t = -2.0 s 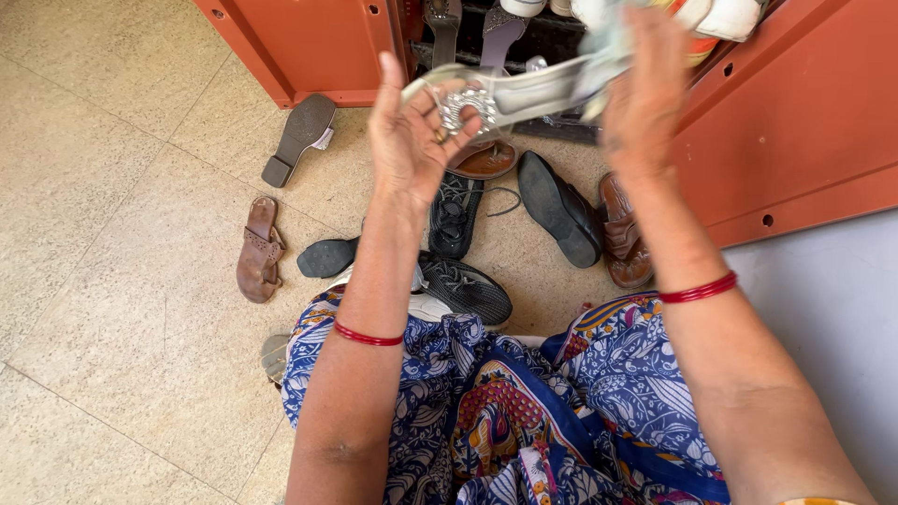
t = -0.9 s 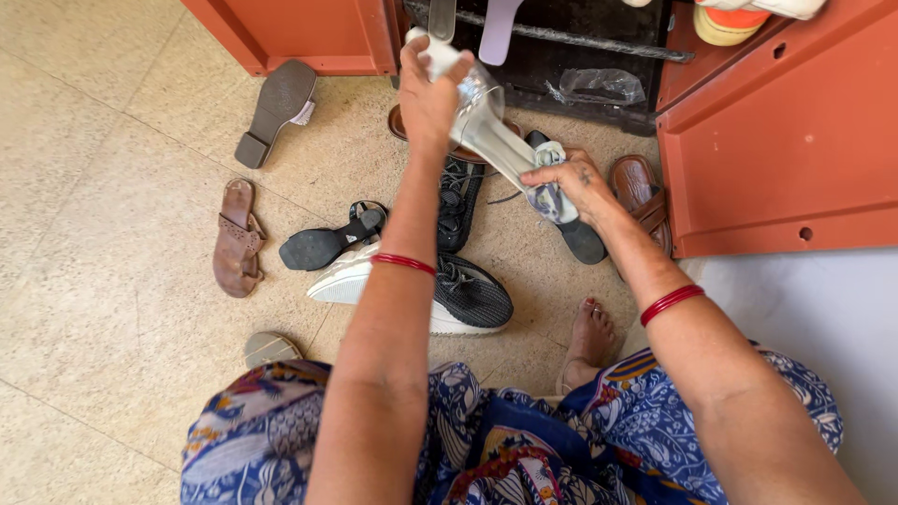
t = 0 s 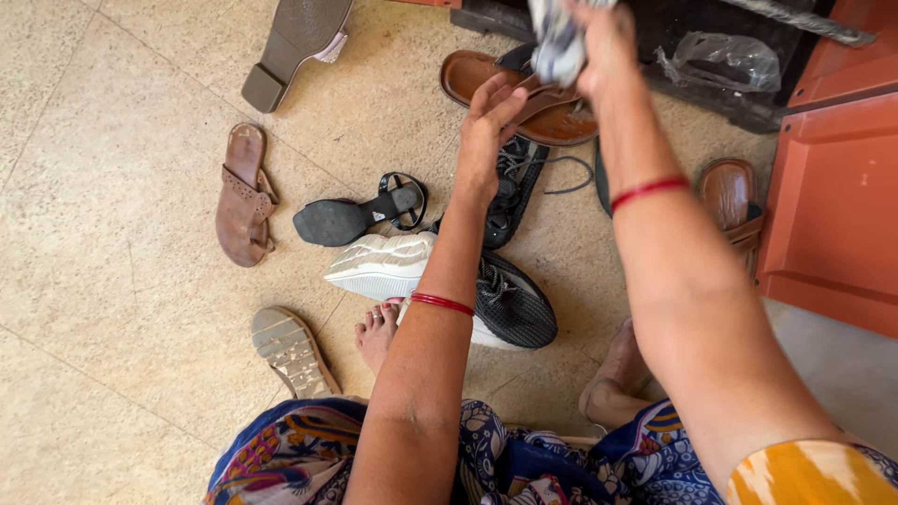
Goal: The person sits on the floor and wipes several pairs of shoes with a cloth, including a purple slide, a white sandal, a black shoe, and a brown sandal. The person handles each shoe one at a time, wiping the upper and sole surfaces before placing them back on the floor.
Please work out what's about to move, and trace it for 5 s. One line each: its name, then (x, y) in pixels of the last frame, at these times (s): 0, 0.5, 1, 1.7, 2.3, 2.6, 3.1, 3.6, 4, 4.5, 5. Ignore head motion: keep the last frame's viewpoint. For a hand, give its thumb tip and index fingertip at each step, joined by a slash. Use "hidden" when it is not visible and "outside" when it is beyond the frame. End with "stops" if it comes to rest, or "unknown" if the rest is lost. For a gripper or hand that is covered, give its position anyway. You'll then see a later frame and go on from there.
pale patterned wiping cloth: (558, 39) (525, 153) (450, 182) (421, 188) (466, 199) (529, 191) (553, 202) (746, 120) (625, 175) (717, 140) (783, 160)
black ankle-strap sandal with tan insole: (361, 213) (361, 213) (361, 213) (351, 205) (313, 127) (418, 133) (565, 163) (576, 186) (600, 177) (664, 240) (650, 178)
left hand: (520, 90)/(503, 72) (488, 126)/(501, 122) (348, 186)/(355, 183) (350, 190)/(359, 201) (338, 134)/(335, 115) (419, 118)/(412, 100) (518, 172)/(518, 169) (543, 183)/(547, 165) (580, 161)/(575, 129) (638, 224)/(630, 171) (604, 198)/(619, 138)
right hand: outside/(563, 0) (533, 135)/(525, 124) (442, 166)/(444, 163) (413, 191)/(405, 166) (460, 197)/(448, 176) (543, 187)/(532, 155) (581, 267)/(542, 208) (723, 189)/(797, 106) (646, 238)/(608, 195) (669, 198)/(687, 147) (788, 200)/(817, 149)

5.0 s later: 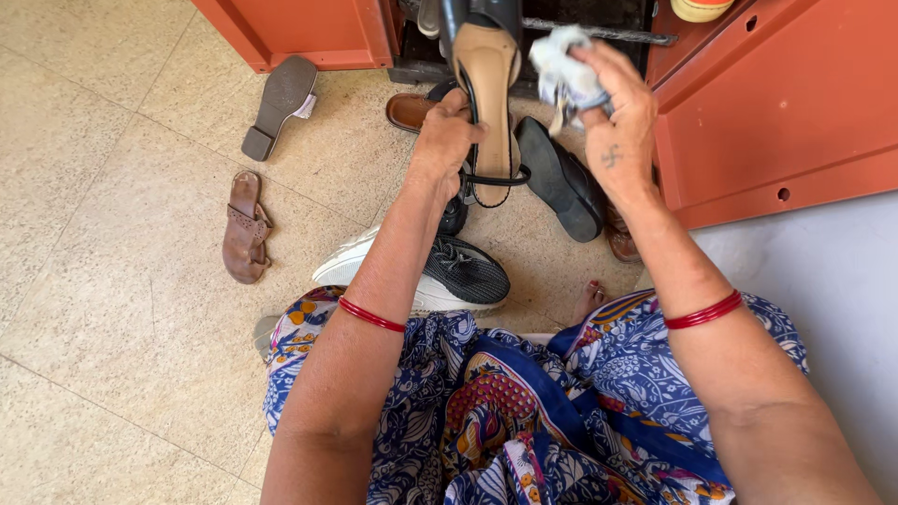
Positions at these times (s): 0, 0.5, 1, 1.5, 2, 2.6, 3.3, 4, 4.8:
pale patterned wiping cloth: (565, 73) (517, 119) (566, 54) (556, 54) (536, 54) (519, 68) (535, 46) (481, 95) (465, 99)
black ankle-strap sandal with tan insole: (487, 87) (468, 82) (513, 140) (509, 138) (505, 129) (495, 133) (499, 115) (437, 60) (400, 53)
left hand: (485, 131)/(488, 96) (467, 118)/(469, 82) (502, 157)/(497, 133) (499, 152)/(497, 128) (496, 145)/(488, 118) (486, 143)/(477, 121) (487, 140)/(483, 113) (435, 80)/(417, 50) (411, 75)/(395, 56)
right hand: (584, 100)/(574, 58) (545, 132)/(517, 116) (589, 76)/(571, 39) (576, 84)/(557, 42) (544, 82)/(536, 49) (529, 97)/(494, 87) (572, 73)/(544, 27) (510, 114)/(486, 75) (485, 146)/(451, 137)

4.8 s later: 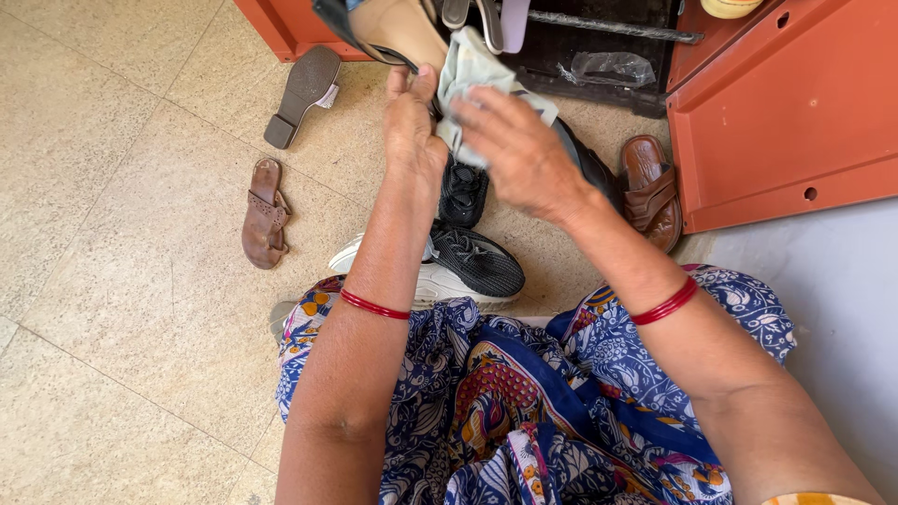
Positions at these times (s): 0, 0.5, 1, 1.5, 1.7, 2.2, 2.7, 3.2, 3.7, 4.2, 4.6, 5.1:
pale patterned wiping cloth: (480, 91) (522, 58) (537, 71) (579, 51) (591, 57) (543, 73) (560, 72) (560, 61) (640, 17) (564, 50) (599, 36) (518, 74)
black ankle-strap sandal with tan insole: (417, 45) (478, 69) (466, 56) (512, 76) (526, 75) (496, 76) (484, 82) (516, 103) (514, 88) (507, 97) (471, 65) (508, 115)
left hand: (426, 67)/(412, 48) (472, 89)/(472, 59) (454, 75)/(452, 41) (500, 97)/(501, 60) (513, 102)/(515, 62) (446, 39)/(480, 63) (469, 78)/(451, 46) (468, 112)/(502, 49) (441, 99)/(483, 36) (434, 98)/(471, 49) (393, 73)/(417, 19) (468, 51)/(483, 45)
right hand: (498, 138)/(465, 129) (548, 69)/(541, 22) (551, 71)/(541, 55) (548, 69)/(553, 51) (554, 63)/(572, 47) (525, 80)/(543, 88) (548, 83)/(563, 58) (562, 78)/(554, 47) (602, 72)/(621, 21) (556, 91)/(566, 69) (610, 48)/(610, 33) (524, 104)/(508, 64)

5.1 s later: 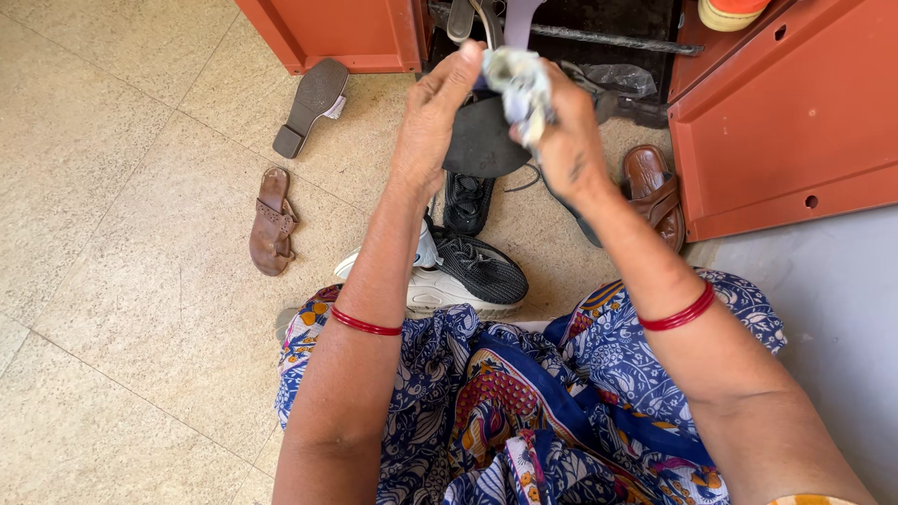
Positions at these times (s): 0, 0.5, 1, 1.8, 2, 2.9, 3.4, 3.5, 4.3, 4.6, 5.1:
pale patterned wiping cloth: (518, 87) (614, 37) (499, 90) (650, 37) (669, 37) (467, 88) (505, 85) (466, 137) (535, 180) (513, 190) (519, 132)
black ankle-strap sandal with tan insole: (508, 126) (515, 114) (479, 115) (553, 98) (549, 100) (484, 74) (447, 68) (443, 63) (465, 94) (479, 116) (505, 84)
left hand: (468, 65)/(484, 60) (471, 74)/(465, 37) (457, 66)/(450, 55) (530, 120)/(515, 103) (524, 119)/(526, 114) (455, 102)/(469, 82) (438, 79)/(447, 71) (436, 81)/(446, 77) (464, 100)/(468, 105) (471, 115)/(473, 122) (487, 103)/(480, 106)
right hand: (523, 115)/(508, 77) (634, 51)/(621, 44) (502, 124)/(488, 73) (601, 39)/(620, 17) (634, 23)/(651, 12) (477, 152)/(470, 107) (519, 123)/(507, 113) (492, 161)/(474, 158) (501, 173)/(502, 165) (498, 152)/(501, 159) (509, 95)/(513, 102)

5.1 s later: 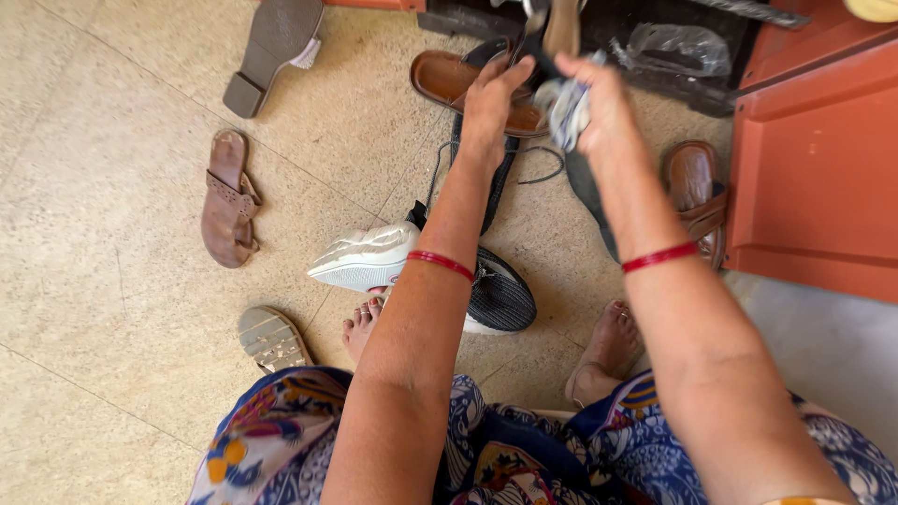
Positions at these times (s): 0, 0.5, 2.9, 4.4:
pale patterned wiping cloth: (565, 107) (570, 74) (430, 72) (875, 63)
black ankle-strap sandal with tan insole: (556, 31) hidden hidden (656, 7)
purple slide with glittery strap: (274, 50) (274, 50) (355, 63) (763, 294)
left hand: (527, 62)/(514, 56) (480, 89)/(471, 80) (320, 30)/(331, 44) (575, 131)/(619, 99)
right hand: (561, 52)/(563, 60) (580, 31)/(575, 35) (453, 14)/(433, 27) (837, 81)/outside

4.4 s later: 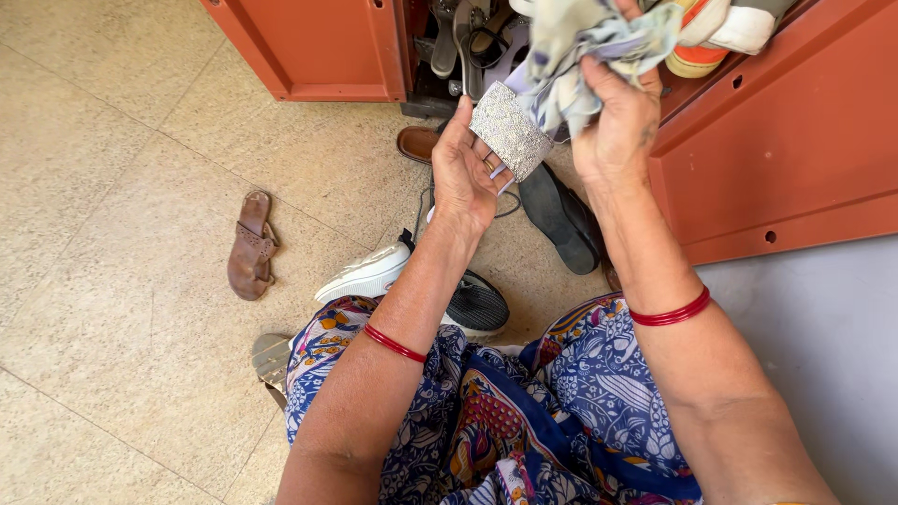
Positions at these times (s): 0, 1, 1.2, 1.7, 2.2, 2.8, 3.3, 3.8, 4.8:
pale patterned wiping cloth: (589, 56) (523, 94) (579, 72) (469, 129) (465, 128) (544, 91) (480, 107) (450, 120) (480, 97)
purple slide with glittery strap: (522, 115) (489, 92) (489, 88) (468, 148) (469, 155) (478, 166) (470, 148) (450, 124) (465, 132)
left hand: (463, 101)/(499, 105) (411, 85)/(468, 87) (411, 87)/(456, 87) (422, 121)/(454, 126) (436, 128)/(458, 136) (458, 146)/(465, 143) (430, 119)/(454, 124) (410, 105)/(434, 105) (414, 105)/(443, 112)
right hand: (579, 67)/(608, 14) (541, 106)/(519, 99) (564, 74)/(568, 58) (484, 180)/(455, 142) (484, 156)/(470, 127) (562, 95)/(542, 69) (505, 124)/(476, 107) (489, 141)/(467, 111) (504, 134)/(468, 109)

